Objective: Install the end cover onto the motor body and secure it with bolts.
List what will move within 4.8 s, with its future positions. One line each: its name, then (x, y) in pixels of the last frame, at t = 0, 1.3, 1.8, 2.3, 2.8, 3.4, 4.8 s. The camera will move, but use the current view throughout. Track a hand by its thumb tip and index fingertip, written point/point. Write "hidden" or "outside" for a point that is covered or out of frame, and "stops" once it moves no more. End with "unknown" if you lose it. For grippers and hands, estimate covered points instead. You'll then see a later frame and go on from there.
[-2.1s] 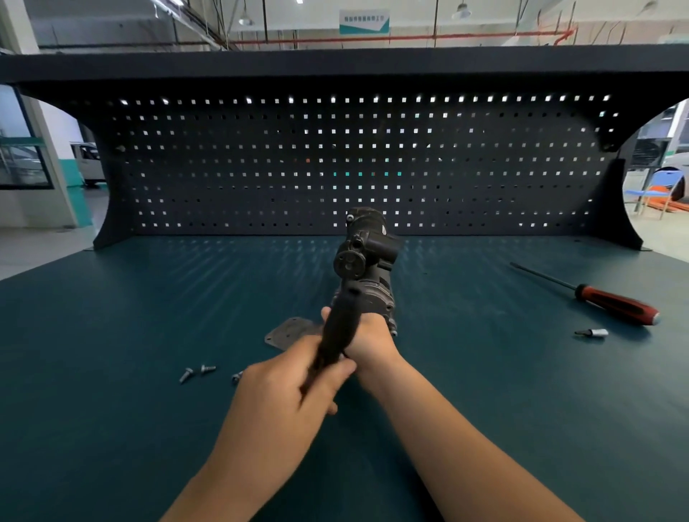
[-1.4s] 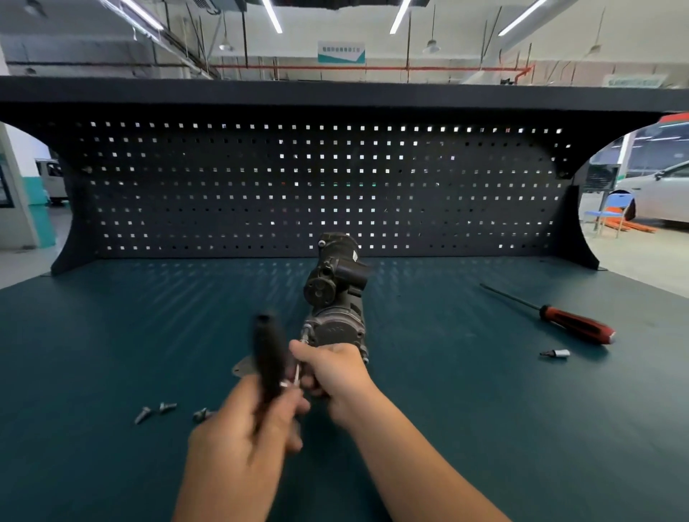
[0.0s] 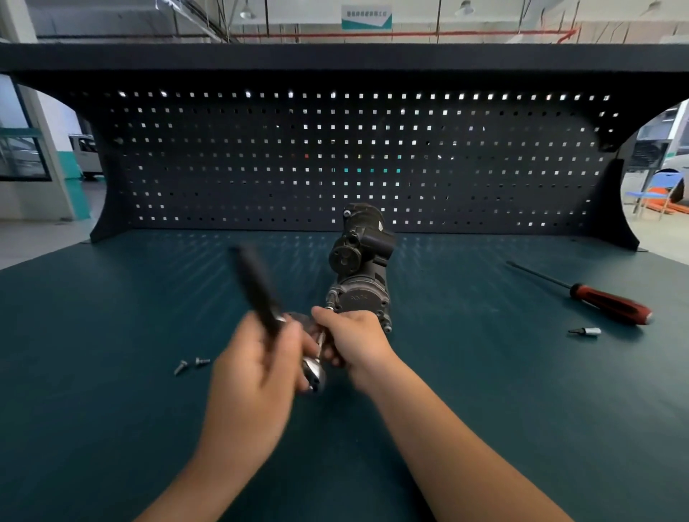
ratchet wrench with black grip and extension bar: (285, 328) (310, 373) (326, 353) (251, 326) (239, 338) (243, 344) (235, 333)
left hand: (298, 309)/(300, 332) (313, 360)/(307, 344) (324, 344)/(317, 318) (301, 334)/(325, 351) (297, 322)/(330, 328) (303, 330)/(330, 338) (295, 327)/(323, 341)
right hand: (309, 311)/(312, 334) (302, 315)/(305, 340) (308, 298)/(313, 321) (311, 299)/(309, 319) (318, 294)/(315, 310) (320, 291)/(314, 310) (318, 290)/(310, 323)

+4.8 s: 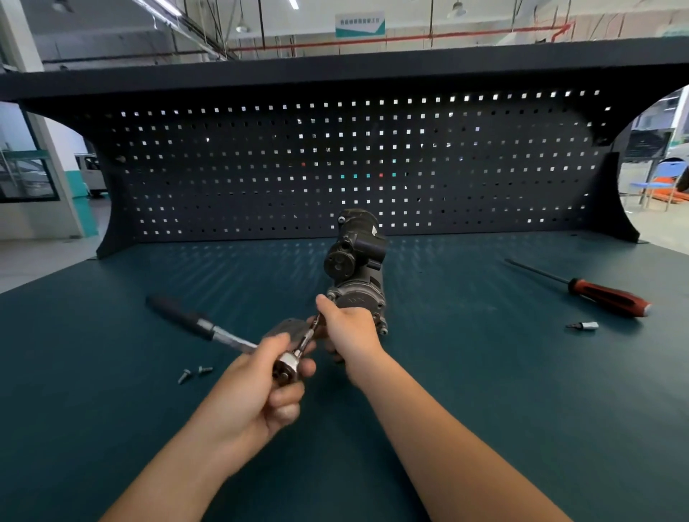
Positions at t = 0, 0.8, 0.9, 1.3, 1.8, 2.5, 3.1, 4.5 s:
ratchet wrench with black grip and extension bar: (234, 341) (298, 329) (337, 375) (241, 328) (346, 386) (318, 331) (256, 350) (291, 342)
left hand: (290, 333)/(318, 345) (316, 337)/(316, 368) (333, 358)/(322, 355) (297, 329)/(324, 341) (341, 397)/(329, 351) (334, 337)/(332, 342) (258, 329)/(275, 341) (298, 333)/(308, 346)
right hand: (314, 296)/(308, 329) (315, 299)/(313, 322) (316, 305)/(312, 326) (314, 298)/(302, 321) (310, 308)/(314, 329) (315, 305)/(313, 323) (319, 303)/(309, 320) (307, 316)/(309, 330)

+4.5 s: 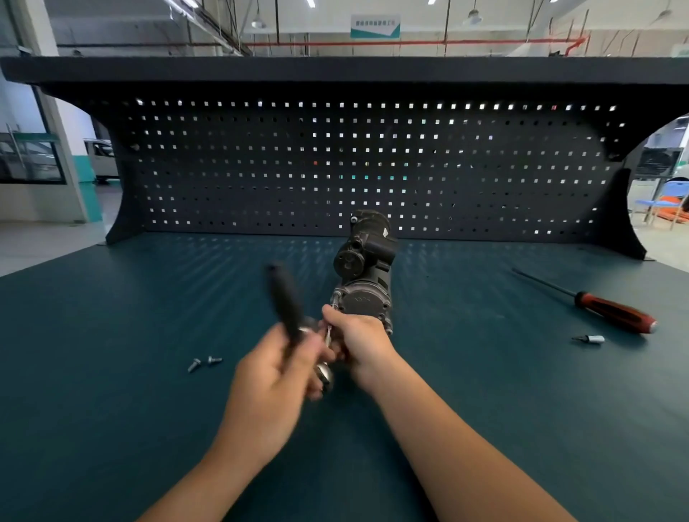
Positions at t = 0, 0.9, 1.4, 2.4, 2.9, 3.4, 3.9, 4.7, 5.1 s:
ratchet wrench with black grip and extension bar: (304, 337) (335, 312) (218, 304) (264, 325) (215, 304) (268, 336) (214, 311) (208, 308) (284, 356)
left hand: (314, 328)/(323, 342) (339, 325)/(330, 329) (213, 278)/(238, 306) (279, 310)/(278, 330) (248, 289)/(263, 299) (280, 315)/(280, 296) (262, 300)/(278, 315) (242, 289)/(279, 320) (285, 341)/(285, 314)
right hand: (318, 313)/(321, 327) (310, 307)/(306, 313) (301, 293)/(287, 305) (303, 285)/(294, 303) (304, 281)/(292, 294) (301, 286)/(288, 299) (301, 283)/(290, 296) (300, 283)/(287, 295) (299, 282)/(295, 299)

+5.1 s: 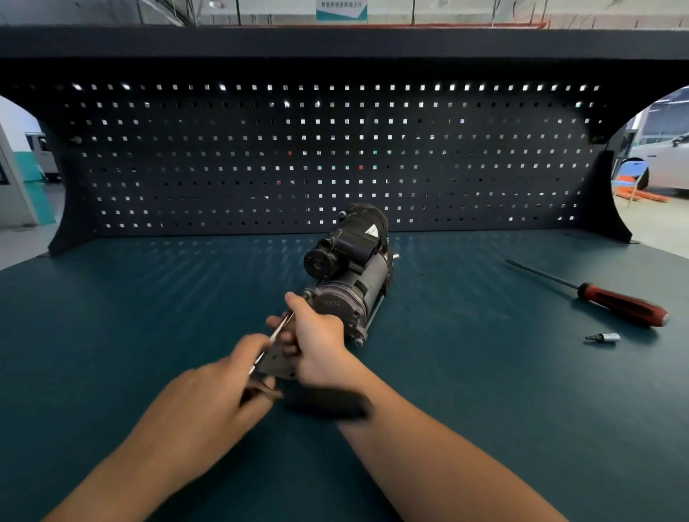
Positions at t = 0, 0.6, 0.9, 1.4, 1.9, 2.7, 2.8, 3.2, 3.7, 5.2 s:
ratchet wrench with black grip and extension bar: (271, 392) (172, 340) (235, 368) (218, 360) (190, 326) (188, 322) (224, 351) (272, 394) (172, 343) (259, 390)
left hand: (272, 375)/(270, 342) (216, 315)/(256, 351) (269, 351)/(266, 374) (260, 338)/(264, 378) (235, 323)/(250, 342) (238, 316)/(261, 325) (254, 331)/(256, 338) (259, 398)/(261, 355) (225, 320)/(252, 340) (256, 351)/(270, 311)

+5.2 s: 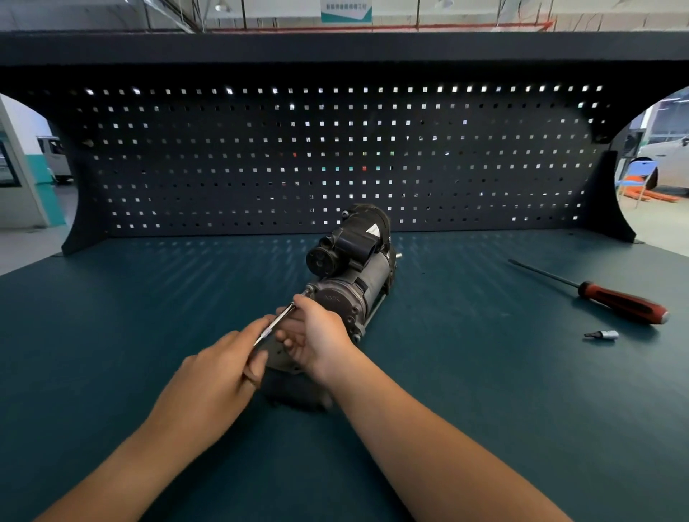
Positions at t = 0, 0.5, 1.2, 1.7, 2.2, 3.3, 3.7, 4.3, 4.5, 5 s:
ratchet wrench with black grip and extension bar: (264, 382) (187, 336) (253, 356) (188, 331) (244, 345) (230, 341) (178, 336) (210, 321) (230, 336) (185, 338)
left hand: (262, 344)/(275, 306) (243, 321)/(257, 335) (269, 339)/(278, 339) (246, 317)/(273, 332) (256, 336)/(275, 293) (252, 345)/(275, 329) (238, 318)/(257, 327) (246, 341)/(267, 319) (253, 342)/(282, 317) (248, 317)/(273, 326)

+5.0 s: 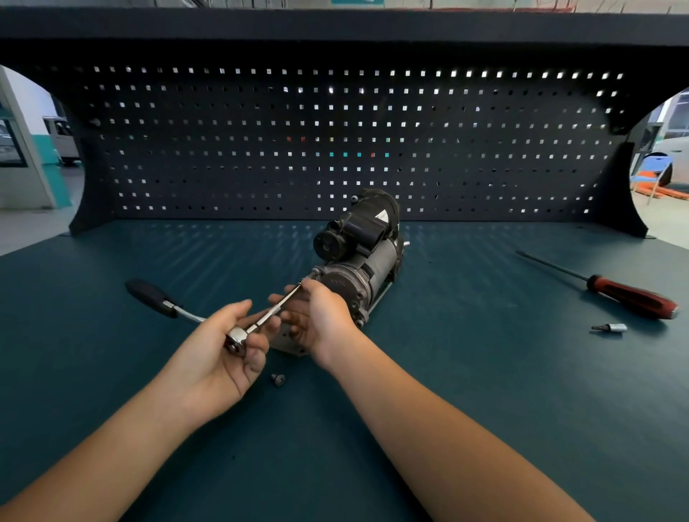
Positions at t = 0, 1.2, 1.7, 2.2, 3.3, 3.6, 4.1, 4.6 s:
ratchet wrench with black grip and extension bar: (194, 316) (150, 302) (149, 320) (141, 337) stops
black and silver motor assembly: (358, 257) (358, 257) (358, 257) (358, 257) (376, 266) (384, 269) (377, 266) (376, 273)
left hand: (256, 299)/(280, 308) (184, 280)/(201, 300) (163, 323)/(162, 359) (331, 280)/(282, 238) (352, 311)/(321, 251) (357, 319)/(327, 254) (335, 266)/(318, 306) (316, 285)/(323, 262)
right hand: (301, 282)/(285, 290) (272, 283)/(266, 295) (331, 266)/(321, 284) (441, 258)/(429, 267) (430, 254)/(438, 267) (444, 260)/(454, 283) (424, 236)/(459, 256) (445, 241)/(441, 253)

